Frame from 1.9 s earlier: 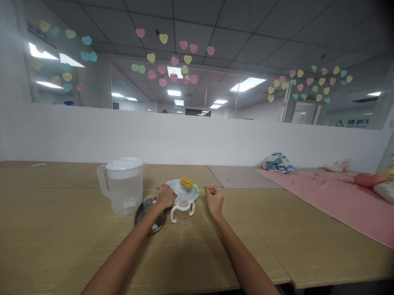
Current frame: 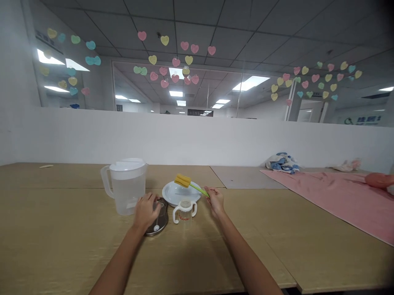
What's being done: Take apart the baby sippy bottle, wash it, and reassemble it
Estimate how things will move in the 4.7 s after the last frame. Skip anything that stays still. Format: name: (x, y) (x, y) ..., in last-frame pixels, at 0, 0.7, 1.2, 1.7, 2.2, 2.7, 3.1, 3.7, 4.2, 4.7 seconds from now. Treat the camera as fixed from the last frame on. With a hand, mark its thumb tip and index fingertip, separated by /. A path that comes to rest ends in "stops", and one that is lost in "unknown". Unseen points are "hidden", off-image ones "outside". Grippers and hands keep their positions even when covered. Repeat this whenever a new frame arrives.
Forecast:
yellow sponge brush with green handle: (191, 184) (193, 182) (186, 192) (184, 197) (210, 185) (205, 199) hidden hidden hidden hidden
clear baby bottle with white handles: (185, 211) (168, 197) (159, 194) (168, 199) (152, 194) (169, 202) (182, 212) (179, 213) stops
silicone nipple with weighted straw: (160, 207) (160, 207) (160, 207) (160, 207) (160, 207) (160, 212) (159, 215) (159, 219) (157, 196) (164, 195)
left hand: (159, 202)/(160, 201) (174, 199)/(165, 188) (163, 197)/(164, 188) (168, 200)/(177, 193) (153, 196)/(162, 187) (171, 201)/(159, 186) (183, 213)/(177, 193) (160, 204)/(160, 206) (157, 197)/(156, 194) (167, 195)/(169, 193)
right hand: (205, 186)/(208, 190) (205, 189)/(206, 190) (200, 191)/(203, 192) (191, 196)/(193, 195) (218, 190)/(219, 191) (208, 202)/(207, 202) (201, 193)/(198, 196) (197, 194)/(196, 192) (199, 190)/(199, 191) (198, 191)/(198, 195)

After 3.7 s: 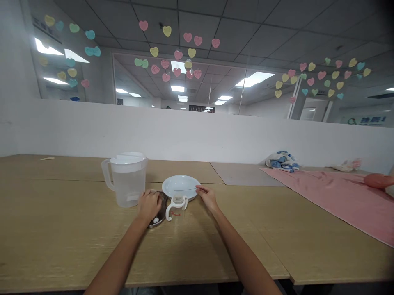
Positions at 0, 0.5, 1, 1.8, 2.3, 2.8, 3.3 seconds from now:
silicone nipple with weighted straw: (158, 211) (157, 189) (164, 189) (170, 192) (172, 192) (171, 190) hidden
thin wire straw brush: (187, 189) (187, 189) (187, 191) (175, 172) (174, 179) stops
left hand: (159, 197)/(159, 200) (157, 191)/(156, 188) (167, 189)/(169, 188) (175, 191)/(175, 189) stops
right hand: (196, 189)/(195, 187) (199, 185)/(198, 186) (198, 186)/(197, 190) (184, 156)/(180, 155) (175, 162)/(171, 162) (175, 164)/(170, 163) (173, 165)/(169, 166)

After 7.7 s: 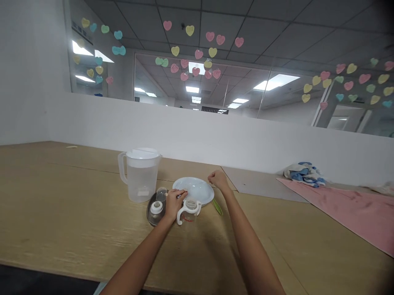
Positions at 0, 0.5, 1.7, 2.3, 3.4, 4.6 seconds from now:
white screw collar ring: (156, 208) (156, 208) (162, 199) (164, 197) (175, 190) (186, 188)
silicone nipple with weighted straw: (183, 194) (187, 188) (189, 182) (188, 184) hidden (182, 192)
left hand: (186, 193)/(187, 192) (186, 193)/(187, 194) (158, 196)/(159, 197) (160, 194)/(161, 194) (169, 194)/(170, 191) (178, 198)/(179, 196)
right hand: (211, 179)/(208, 181) (184, 193)/(182, 189) (184, 179)/(184, 182) (189, 191)/(188, 186) (172, 199)/(167, 187) (189, 197)/(181, 188)

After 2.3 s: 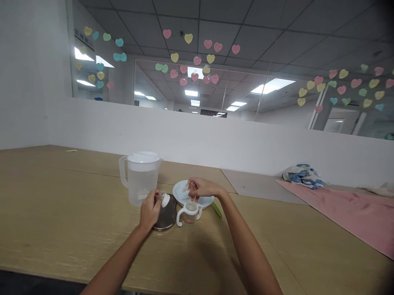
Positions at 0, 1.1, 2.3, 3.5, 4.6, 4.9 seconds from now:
white screw collar ring: (165, 200) (176, 194) (186, 192) (192, 202) stops
silicone nipple with weighted straw: (188, 188) hidden (183, 196) (192, 194) (192, 196) (193, 198)
left hand: (160, 197)/(161, 197) (169, 198)/(170, 194) (179, 201)/(179, 199) (193, 212)/(189, 196) (193, 212)/(189, 196) (195, 213)/(187, 203)
right hand: (189, 195)/(188, 189) (173, 202)/(167, 191) (190, 200)/(182, 192) (195, 203)/(192, 195) (194, 206)/(193, 199) (200, 207)/(196, 203)

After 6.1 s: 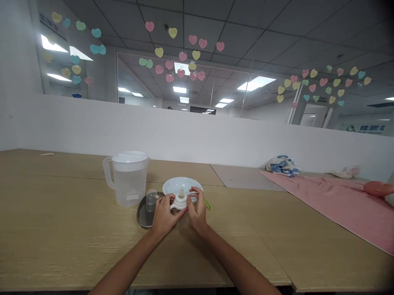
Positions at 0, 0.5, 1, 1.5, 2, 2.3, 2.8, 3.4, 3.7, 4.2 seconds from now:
clear plastic bottle cap: (151, 201) (151, 201) (156, 197) (157, 185) (180, 195) (178, 194) (179, 196) (180, 197) (180, 197) (189, 195)
left hand: (184, 207)/(176, 199) (180, 208)/(176, 197) (161, 196)/(160, 187) (159, 192)/(154, 183) (178, 205)/(178, 195) (177, 205)/(178, 193) (178, 206)/(180, 196) (177, 205)/(181, 196) (177, 207)/(181, 197) (180, 212)/(179, 191)
right hand: (189, 199)/(190, 189) (179, 200)/(183, 195) (177, 201)/(183, 194) (176, 203)/(183, 194) (173, 209)/(188, 186) (173, 209)/(184, 187) (173, 209)/(182, 188) (176, 205)/(180, 190) (175, 205)/(179, 190) (184, 198)/(189, 188)

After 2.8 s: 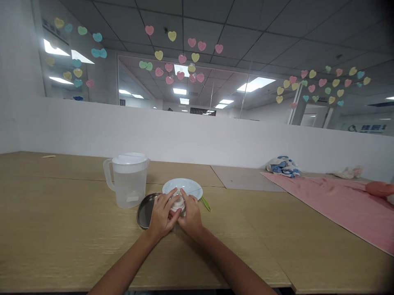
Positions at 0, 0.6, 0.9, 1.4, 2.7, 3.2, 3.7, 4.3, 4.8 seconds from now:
white screw collar ring: (179, 204) (181, 204) (181, 204) (182, 202) (187, 203) (187, 203) (186, 203) (184, 199) (204, 184)
silicone nipple with weighted straw: hidden hidden hidden hidden (188, 197) (188, 196) (187, 196) (184, 196) (205, 181)
clear plastic bottle cap: (178, 197) (179, 198) (179, 198) (188, 197) hidden hidden hidden hidden hidden
left hand: (177, 208)/(179, 197) (176, 206)/(181, 197) (177, 208)/(181, 198) (180, 213)/(179, 193) (182, 215)/(185, 196) stops
right hand: (172, 211)/(181, 189) (176, 206)/(180, 192) (175, 206)/(179, 191) (183, 199)/(188, 189) (196, 194)/(192, 185) (195, 193)/(190, 190) (188, 202)/(188, 187) (183, 203)/(182, 195) (199, 186)/(207, 180)

